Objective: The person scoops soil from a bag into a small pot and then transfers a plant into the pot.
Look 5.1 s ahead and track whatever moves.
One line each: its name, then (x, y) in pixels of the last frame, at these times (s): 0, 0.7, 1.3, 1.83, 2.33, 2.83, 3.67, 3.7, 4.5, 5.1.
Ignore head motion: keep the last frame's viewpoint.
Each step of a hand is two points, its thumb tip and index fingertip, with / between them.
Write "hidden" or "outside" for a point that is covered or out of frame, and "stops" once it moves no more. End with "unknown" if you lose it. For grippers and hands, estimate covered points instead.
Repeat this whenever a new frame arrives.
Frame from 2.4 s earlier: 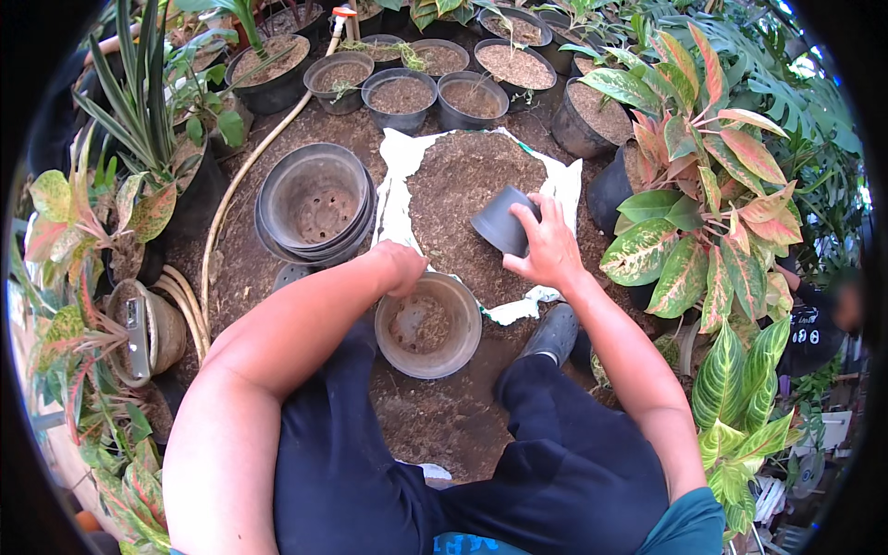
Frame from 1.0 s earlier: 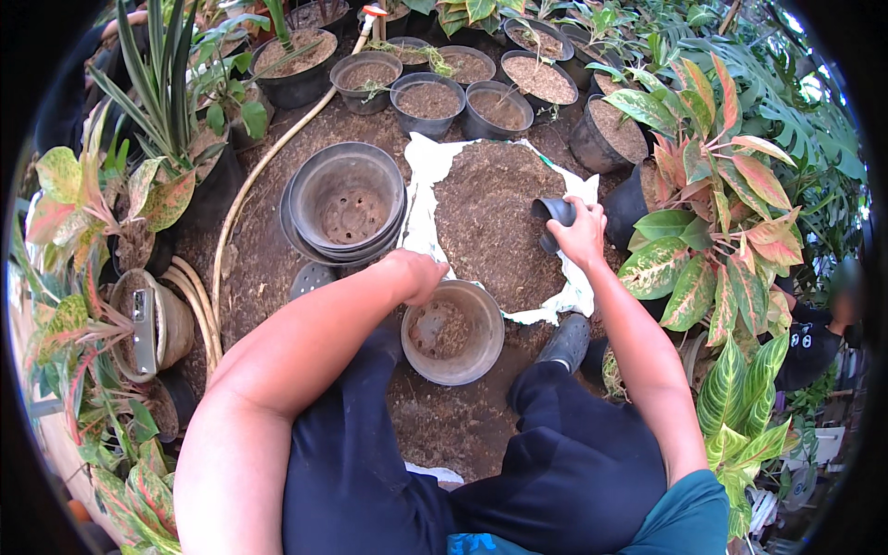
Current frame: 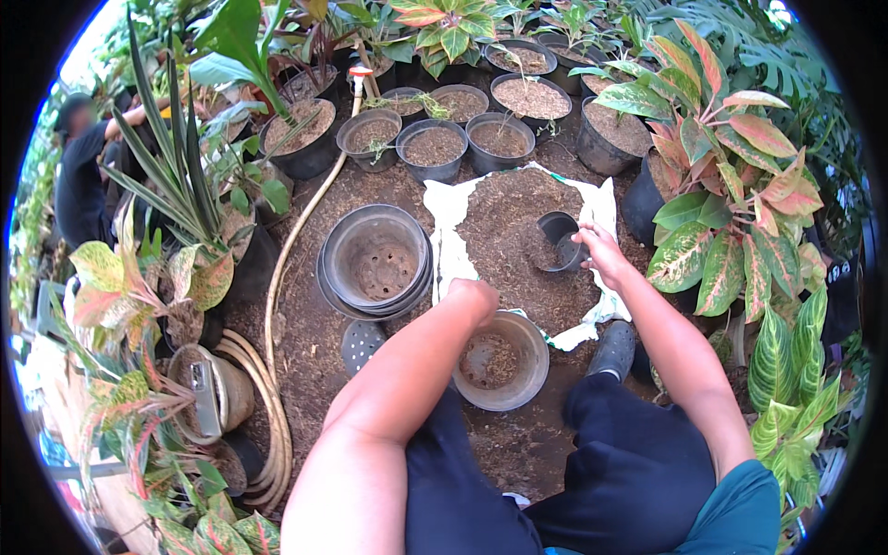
small black plastic pot: (559, 243) (541, 276) (529, 319) (534, 317) (531, 313) (524, 316) (515, 322) (512, 324) (511, 333) (523, 326)
left hand: (469, 321)/(475, 314) (483, 326)/(465, 310) (479, 327)/(464, 312) (496, 309)/(470, 309) (493, 311)/(471, 309) (485, 311)/(471, 309) (471, 309)/(469, 309) (471, 309)/(469, 309) (492, 307)/(470, 307) (493, 307)/(472, 306)
right hand: (575, 232)/(574, 225) (562, 252)/(553, 247) (531, 309)/(534, 283) (528, 307)/(538, 287) (523, 305)/(533, 279) (516, 313)/(530, 282) (506, 321)/(526, 287) (506, 321)/(526, 287) (509, 336)/(522, 299) (518, 326)/(531, 292)

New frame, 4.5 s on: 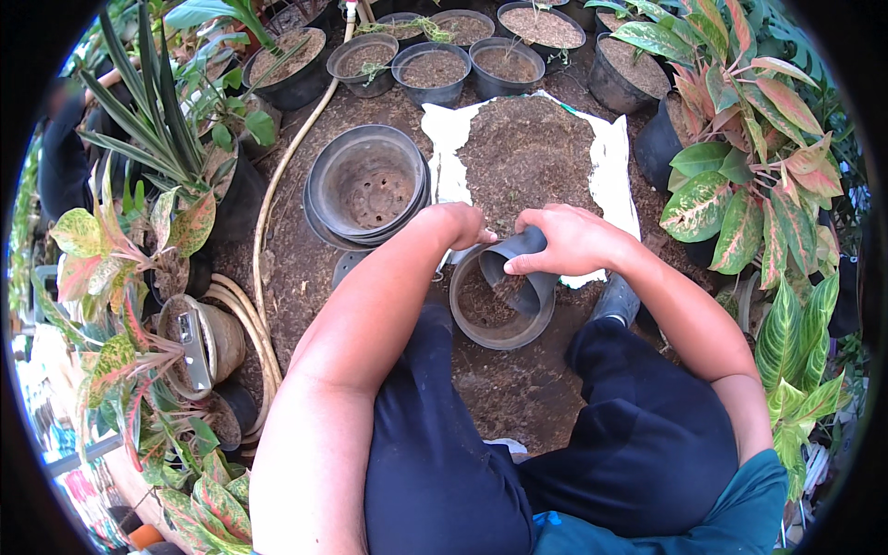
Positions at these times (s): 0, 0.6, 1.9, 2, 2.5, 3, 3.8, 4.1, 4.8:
small black plastic pot: (518, 268) (530, 261) (586, 209) (587, 208) (593, 212) (590, 198) (570, 203) (586, 177) (633, 183)
left hand: (496, 239)/(472, 238) (497, 239)/(474, 237) (500, 243)/(476, 234) (499, 241)/(475, 235) (498, 239)/(473, 235) (489, 241)/(468, 244) (435, 280)/(458, 240) (403, 300)/(416, 261) (452, 269)/(434, 254)
right hand: (516, 271)/(530, 232) (526, 260)/(539, 225) (593, 196)/(601, 199) (599, 193)/(603, 200) (608, 194)/(609, 202) (593, 193)/(614, 179) (575, 191)/(587, 193) (602, 162)/(601, 178) (661, 171)/(655, 178)

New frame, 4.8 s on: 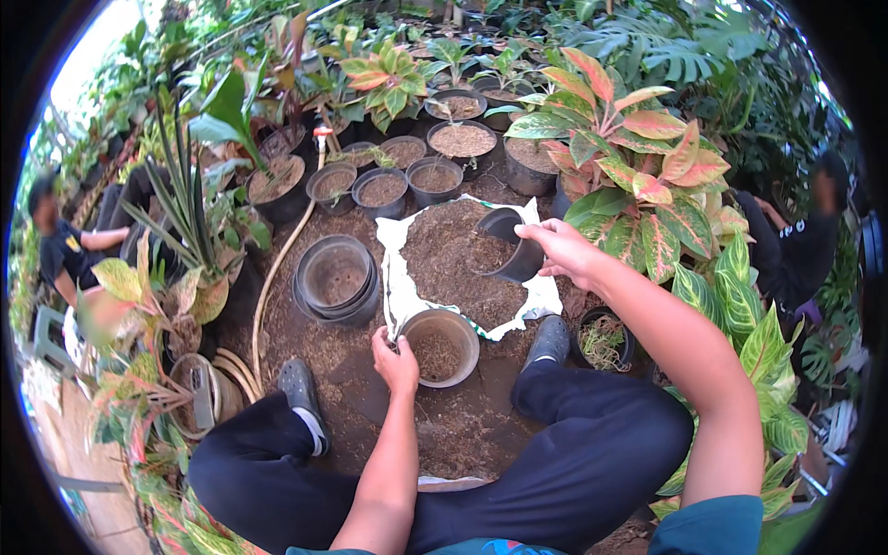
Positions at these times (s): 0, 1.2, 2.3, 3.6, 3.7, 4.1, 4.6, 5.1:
small black plastic pot: (506, 244) (458, 329) (463, 330) (460, 338) (459, 337) (483, 283) (515, 301) (509, 303)
left hand: (402, 338)/(388, 329) (400, 336)/(407, 329) stops
right hand: (518, 228)/(529, 236) (457, 330)/(473, 303) (462, 345)/(468, 305) (482, 361)/(455, 326) (482, 362)/(457, 321) (478, 284)/(493, 248) (509, 299)/(538, 289) (500, 301)/(531, 295)

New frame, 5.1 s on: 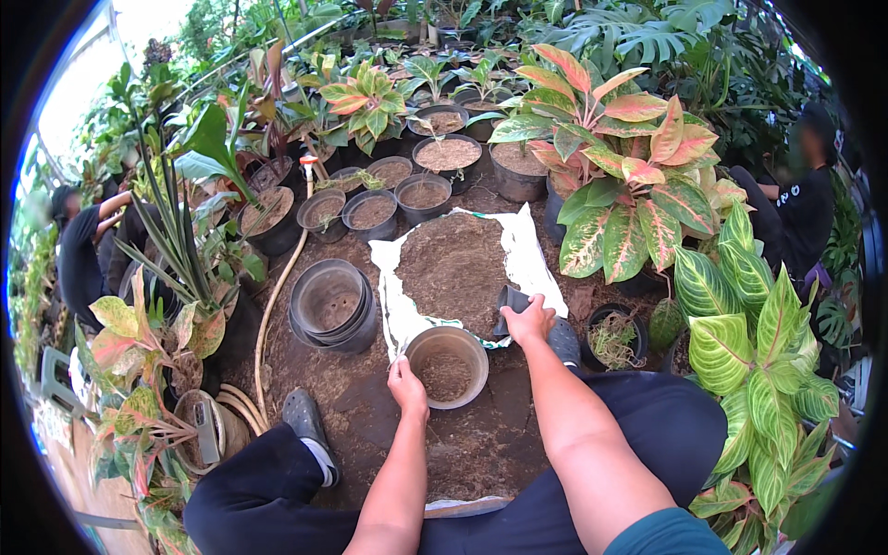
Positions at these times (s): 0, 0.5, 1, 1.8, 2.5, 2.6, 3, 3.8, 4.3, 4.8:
small black plastic pot: (512, 311) (508, 311) (497, 311) (485, 294) (432, 317) (433, 321) (435, 334) (436, 324) (440, 319) (446, 319)
right hand: (503, 310)/(534, 300) (504, 316)/(536, 300) (490, 315)/(524, 305) (505, 289)/(505, 293) (441, 310)/(446, 289) (439, 317)/(444, 293) (438, 330)/(445, 305) (440, 326)/(447, 296) (445, 325)/(455, 291) (450, 329)/(457, 295)

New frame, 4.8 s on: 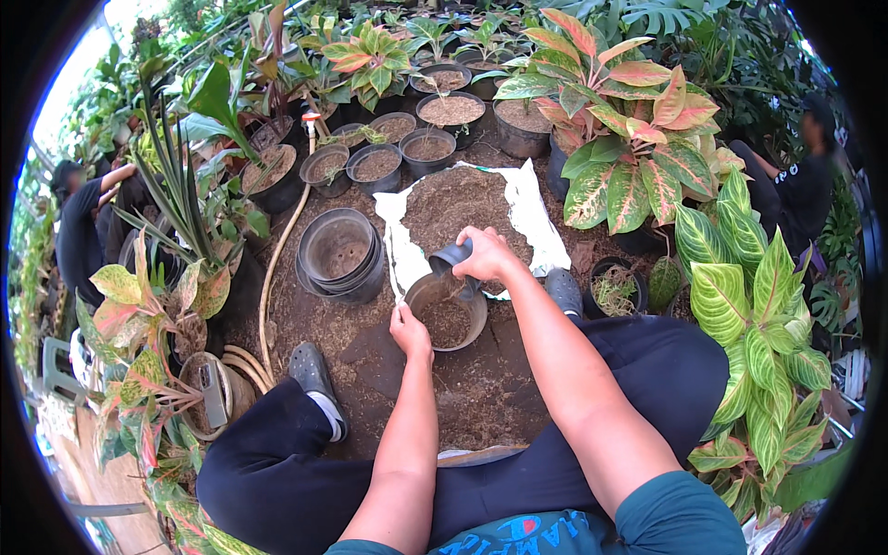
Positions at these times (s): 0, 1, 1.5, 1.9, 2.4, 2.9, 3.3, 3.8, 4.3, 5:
small black plastic pot: (454, 265) (461, 279) (474, 268) (465, 272) (461, 273) (460, 277) (464, 268) (468, 260) (520, 262) (488, 271)
dusty gray-brown plant pot: (445, 312) (441, 308) (443, 307) (443, 308) (444, 307) (445, 308) (445, 309) (442, 314) (446, 316) (428, 323)
left hand: (401, 302)/(407, 298) (399, 301)/(407, 297) (399, 301)/(410, 299) (401, 302)/(413, 300) (401, 300)/(411, 299) (403, 302)/(411, 299) (403, 303)/(411, 302) (399, 308)/(408, 305) (403, 308)/(412, 307) (384, 323)/(393, 319)
right hand: (458, 275)/(464, 242) (461, 286)/(466, 254) (472, 283)/(480, 250) (466, 291)/(469, 256) (461, 290)/(465, 254) (461, 301)/(464, 261) (462, 297)/(467, 255) (467, 267)/(491, 242) (505, 274)/(538, 257) (482, 271)/(510, 274)

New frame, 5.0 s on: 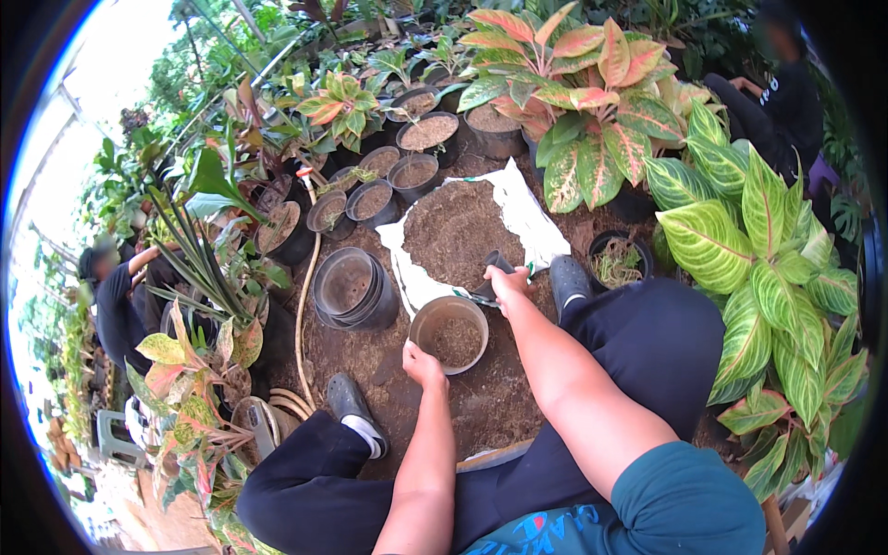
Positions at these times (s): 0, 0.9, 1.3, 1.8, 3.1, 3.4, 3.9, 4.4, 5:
small black plastic pot: (495, 273) (493, 230) (495, 250) (422, 256) (466, 290) (466, 290) (454, 291) stops
dusty gray-brown plant pot: (448, 334) (463, 327) stops
left hand: (407, 342)/(416, 336) (420, 334)/(423, 329) stops
right hand: (487, 275)/(518, 271) (515, 232)/(508, 234) (510, 247)/(512, 249) (432, 240)/(435, 224) (466, 294)/(474, 261) (466, 296)/(468, 264) (452, 298)/(457, 266) (470, 302)/(466, 270) (457, 304)/(458, 275)

